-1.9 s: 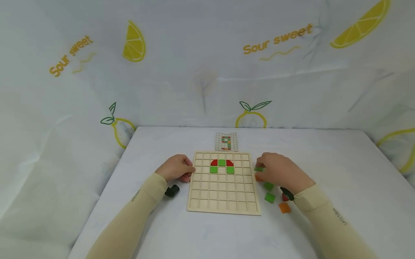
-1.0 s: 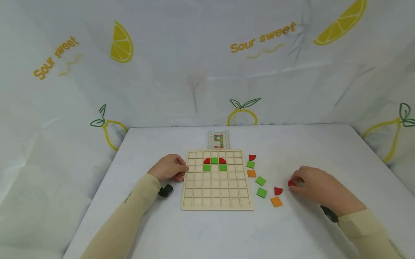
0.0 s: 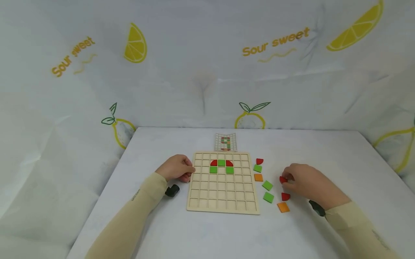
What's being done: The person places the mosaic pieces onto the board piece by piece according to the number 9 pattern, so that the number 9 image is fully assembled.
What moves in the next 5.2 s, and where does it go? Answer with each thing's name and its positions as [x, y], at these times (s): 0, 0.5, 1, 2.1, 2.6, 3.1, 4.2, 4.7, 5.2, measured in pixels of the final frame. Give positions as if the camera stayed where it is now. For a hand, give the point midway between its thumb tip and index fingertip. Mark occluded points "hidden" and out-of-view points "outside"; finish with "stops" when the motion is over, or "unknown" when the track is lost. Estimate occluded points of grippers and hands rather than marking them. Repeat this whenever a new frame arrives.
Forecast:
red quarter-circle tile: [283, 180] [247, 170] [219, 173] [213, 176] stops
right hand: [290, 185] [252, 175] [226, 179] [221, 179] [221, 180] [222, 180] [268, 170] stops

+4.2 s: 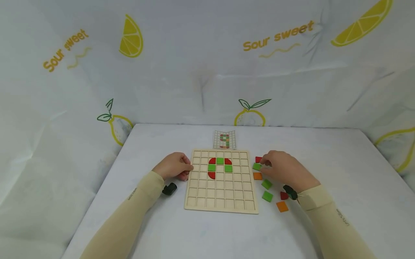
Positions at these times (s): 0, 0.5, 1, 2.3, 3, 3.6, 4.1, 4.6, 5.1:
green square tile: [257, 166] [256, 166] [257, 166] [225, 173] [220, 175] stops
right hand: [268, 168] [264, 169] [265, 169] [234, 177] [229, 178] [229, 178] [245, 173] [267, 176] [265, 179]

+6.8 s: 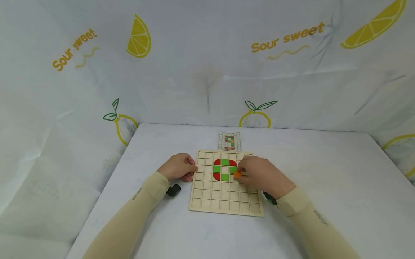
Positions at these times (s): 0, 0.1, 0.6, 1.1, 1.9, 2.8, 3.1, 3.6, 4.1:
green square tile: hidden hidden hidden hidden hidden [271, 185] [271, 185] [263, 181] [247, 178]
right hand: [244, 179] [242, 179] [242, 180] [242, 180] [256, 180] [280, 191] [279, 190] [271, 186] [254, 182]

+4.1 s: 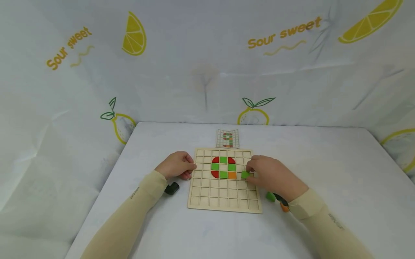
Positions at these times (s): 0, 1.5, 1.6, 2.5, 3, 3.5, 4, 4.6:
green square tile: [245, 175] [232, 184] stops
green square tile: [270, 196] hidden hidden [271, 195] [270, 192] [258, 188] [243, 189] [232, 192]
right hand: [253, 179] [242, 186] [245, 186] [278, 201] [278, 199] [265, 194] [250, 194] [242, 197]

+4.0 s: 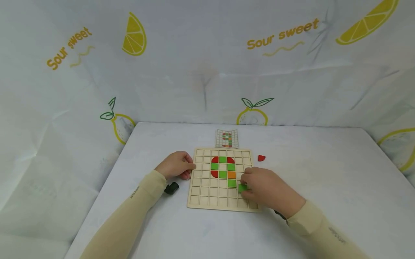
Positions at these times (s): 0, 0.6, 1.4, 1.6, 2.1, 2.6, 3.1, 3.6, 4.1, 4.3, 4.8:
green square tile: [242, 189] [232, 192] stops
red quarter-circle tile: [261, 158] [261, 158] [261, 158] [261, 158] [261, 158] [261, 158] [261, 157] [261, 159] [259, 168] [255, 174] [242, 189]
right hand: [249, 193] [241, 197] [241, 195] [241, 195] [247, 182] [270, 160] [267, 161] [267, 163] [264, 173] [259, 180] [247, 194]

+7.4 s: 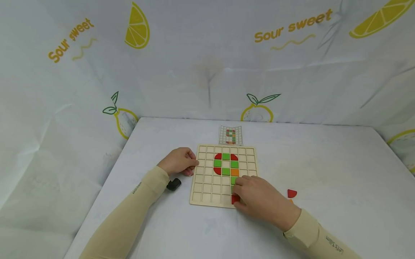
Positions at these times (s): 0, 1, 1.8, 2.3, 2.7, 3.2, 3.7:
orange square tile: [289, 204] [289, 204] [289, 205] [276, 197] [256, 192] [238, 193] [226, 198]
right hand: [244, 203] [290, 201] [295, 210] [283, 202] [263, 196] [248, 197] [235, 200]

